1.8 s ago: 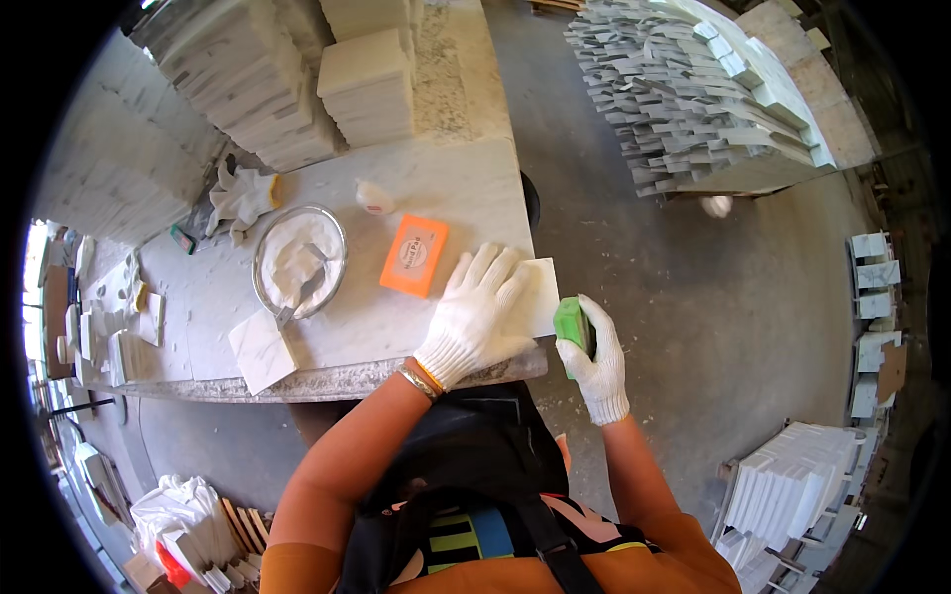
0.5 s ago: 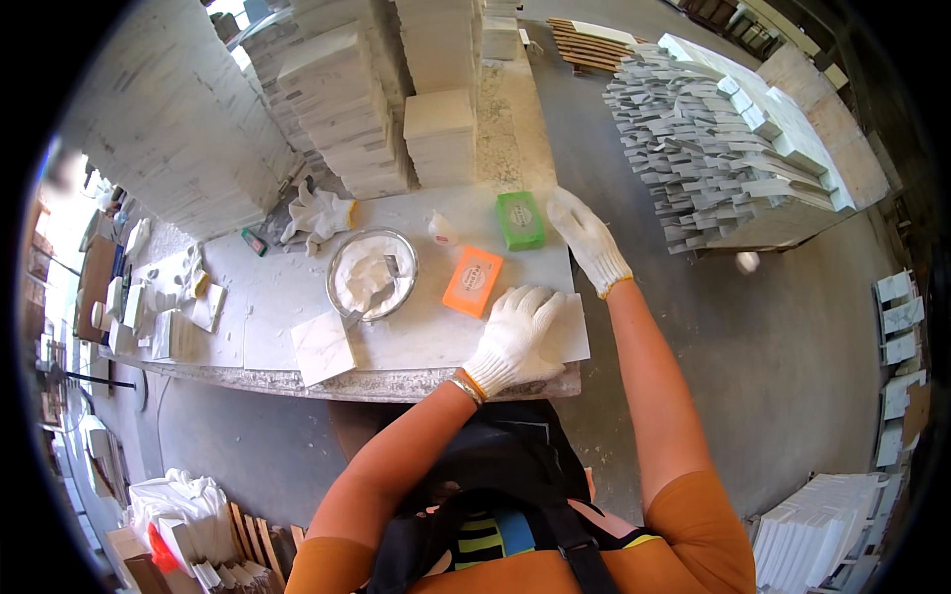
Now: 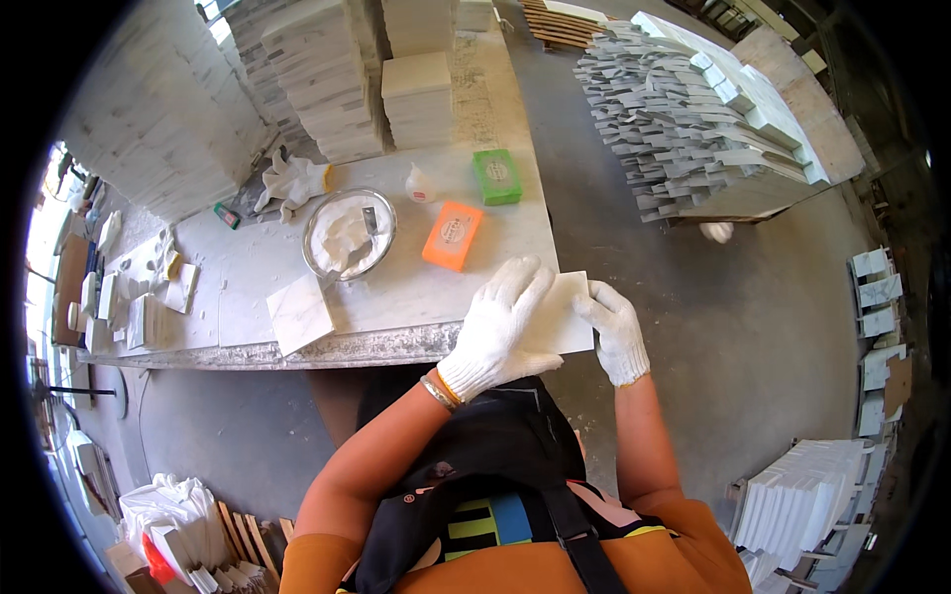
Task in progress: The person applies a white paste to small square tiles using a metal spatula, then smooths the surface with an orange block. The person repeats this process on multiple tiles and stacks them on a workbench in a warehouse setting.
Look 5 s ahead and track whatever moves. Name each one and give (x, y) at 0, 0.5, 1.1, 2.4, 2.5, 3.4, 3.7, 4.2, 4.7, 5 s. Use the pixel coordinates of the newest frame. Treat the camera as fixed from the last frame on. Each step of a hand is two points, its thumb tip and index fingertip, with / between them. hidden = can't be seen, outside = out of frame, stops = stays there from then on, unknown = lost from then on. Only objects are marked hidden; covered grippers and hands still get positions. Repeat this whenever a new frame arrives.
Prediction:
white square marble tile: (556, 313) (553, 342) (571, 342) (573, 313) (554, 319) (541, 309) (547, 316) (548, 320) (538, 320) (554, 301)
left hand: (551, 352)/(549, 267) (546, 349)/(545, 328) (554, 340)/(560, 320) (518, 293)/(544, 295) (517, 294)/(542, 298) (512, 312)/(529, 299) (517, 318)/(532, 302) (521, 323)/(536, 312) (492, 297)/(533, 299) (511, 340)/(534, 337)
right hand: (579, 296)/(568, 290) (584, 303)/(621, 264) (647, 298)/(611, 296) (624, 313)/(608, 292) (607, 311)/(593, 289) (655, 290)/(669, 267) (629, 306)/(618, 276) (606, 354)/(589, 331) (585, 341)/(573, 324) (599, 326)/(591, 305)

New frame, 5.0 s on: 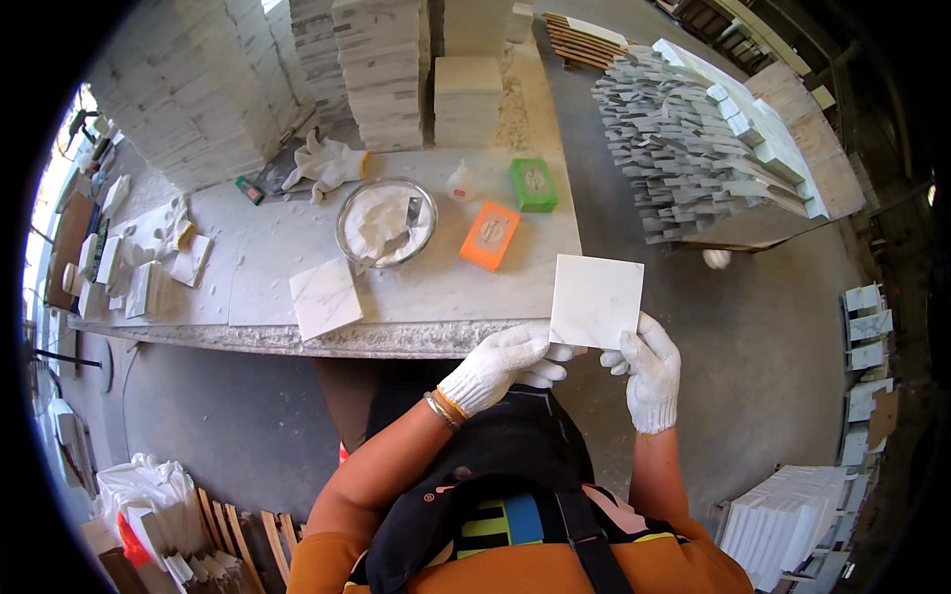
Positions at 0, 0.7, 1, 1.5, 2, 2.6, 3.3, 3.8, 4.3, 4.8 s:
white square marble tile: (597, 303) (542, 115) (474, 64) (466, 67) stops
grey-veined square marble tile: (325, 298) (325, 298) (325, 298) (325, 298) (325, 298) (325, 306) (313, 321) (374, 357) (405, 410) (424, 381)
left hand: (544, 340)/(561, 340) (506, 320)/(518, 312) (490, 328)/(500, 320) (460, 345)/(475, 334) (314, 337)/(314, 317) (371, 329)/(298, 302) (352, 347)/(271, 326) (416, 394)/(321, 343) (382, 422)/(384, 376) (400, 393)/(403, 359)
right hand: (628, 331)/(618, 313) (585, 141)/(571, 131) (513, 76)/(508, 81) (506, 76)/(507, 77) (583, 194)/(590, 187) (559, 268)/(572, 234) (561, 265)/(574, 235) (474, 344)/(481, 297) (433, 389)/(417, 374) (465, 362)/(450, 354)

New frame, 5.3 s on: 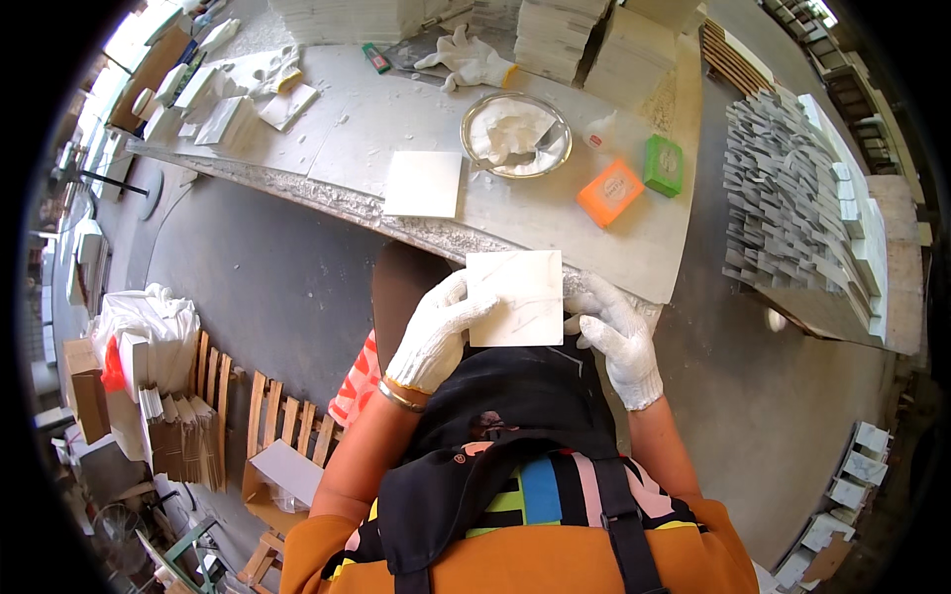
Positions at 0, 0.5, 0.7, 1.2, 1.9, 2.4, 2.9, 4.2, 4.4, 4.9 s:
grey-veined square marble tile: (514, 298) (518, 299) (540, 294) (612, 300) (582, 286) (519, 229) (482, 203) (439, 225) (451, 220) (468, 221)
flat metal spatula blade: (498, 162) (498, 162) (498, 162) (498, 162) (498, 162) (498, 162) (498, 162) (523, 141) (527, 137) (533, 171)
left hand: (493, 298)/(500, 268) (496, 299)/(502, 271) (519, 294)/(524, 264) (592, 296)/(597, 269) (557, 292)/(572, 258) (508, 243)/(516, 207) (469, 214)/(475, 191) (426, 236)/(433, 208) (435, 230)/(445, 201) (453, 232)/(463, 203)
right hand: (585, 325)/(579, 280) (583, 323)/(569, 291) (602, 339)/(592, 311) (632, 358)/(645, 317) (598, 329)/(613, 299) (580, 233)/(574, 214) (563, 170)/(564, 134) (495, 167)/(485, 148) (550, 125)/(545, 122) (557, 172)/(553, 166)

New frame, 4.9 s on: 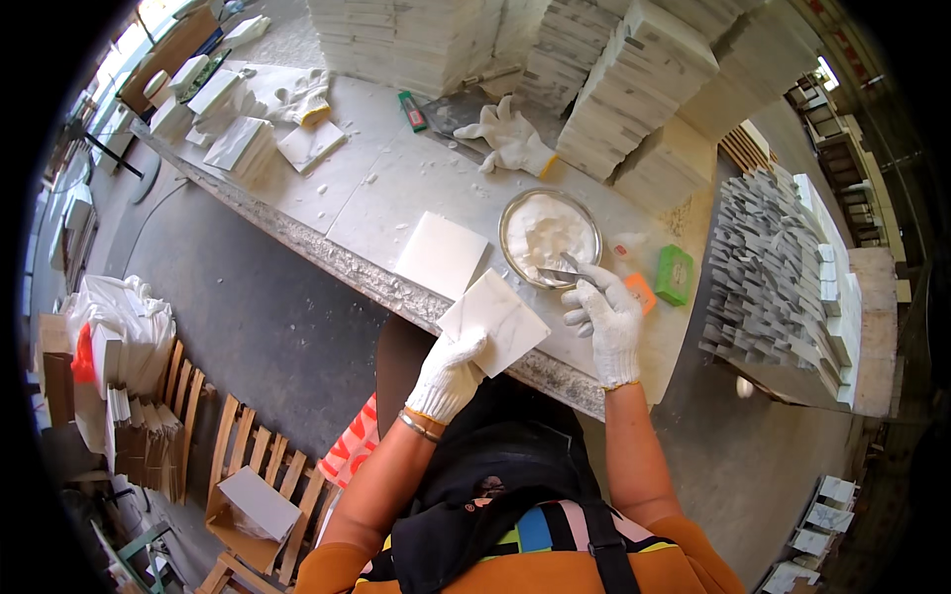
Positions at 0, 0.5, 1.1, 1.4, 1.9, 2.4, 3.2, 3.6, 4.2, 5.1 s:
grey-veined square marble tile: (493, 322) (498, 317) (505, 300) (502, 291) stops
flat metal spatula blade: (559, 275) (568, 271) (576, 291) (571, 286) (559, 277) (571, 274) (560, 276) (562, 271) (561, 283) (559, 272)
left hand: (481, 335)/(487, 296) (486, 328)/(492, 291) (493, 311)/(493, 279) (490, 302)/(488, 268) (492, 302)/(490, 269) stops
right hand: (584, 284)/(578, 272) (591, 284)/(583, 273) (594, 305)/(595, 299) (596, 300)/(598, 293) (577, 286)/(577, 277) (598, 285)/(593, 278) (583, 293)/(582, 279) (587, 291)/(587, 276) (591, 297)/(588, 286) (583, 281)/(580, 271)

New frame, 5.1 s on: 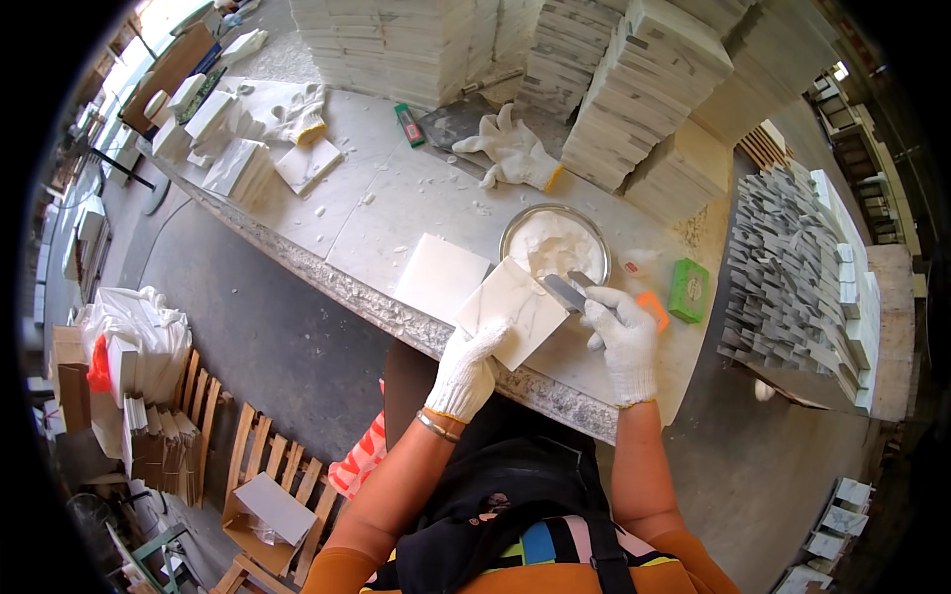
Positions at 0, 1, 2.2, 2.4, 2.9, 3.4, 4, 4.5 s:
grey-veined square marble tile: (513, 312) (511, 312) (510, 313) (510, 316) (517, 305) (534, 304) (521, 317) (517, 317)
flat metal spatula blade: (566, 293) (567, 294) (577, 300) (578, 310) (578, 302) (594, 312) (573, 301) (570, 305)
small white glue bottle: (639, 263) (639, 263) (639, 263) (639, 263) hidden hidden (606, 317) (603, 320)
left hand: (501, 324)/(501, 291) (502, 326)/(498, 290) (500, 325)/(498, 291) (501, 328)/(499, 291) (510, 316)/(511, 284) (532, 316)/(529, 275) (513, 330)/(515, 291) (508, 329)/(509, 292)
right hand: (591, 303)/(588, 291) (593, 318)/(594, 301) (585, 309)/(588, 297) (608, 311)/(615, 302) (631, 255)/(632, 248) (653, 249)/(646, 252) (592, 329)/(594, 301) (593, 334)/(591, 318)

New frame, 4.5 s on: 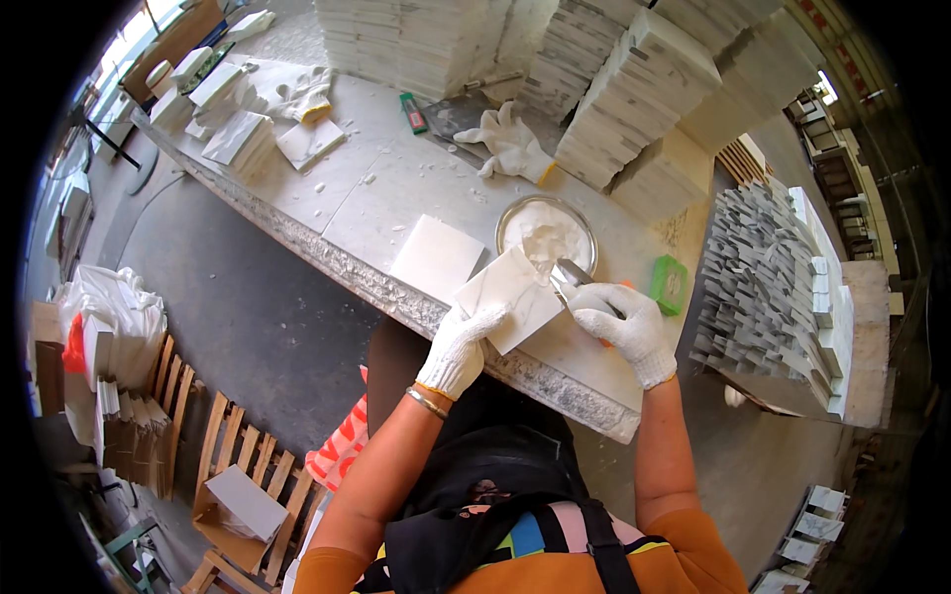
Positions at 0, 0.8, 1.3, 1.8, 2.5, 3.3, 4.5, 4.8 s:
small white glue bottle: (593, 303) (590, 303) (590, 302) (594, 302) (632, 245) stops
right hand: (582, 317)/(580, 303) (579, 316)/(578, 304) (579, 314)/(577, 299) (581, 312)/(578, 302) (617, 250)/(624, 238) (573, 302)/(579, 286) (591, 307)/(584, 291) (587, 313)/(582, 296)

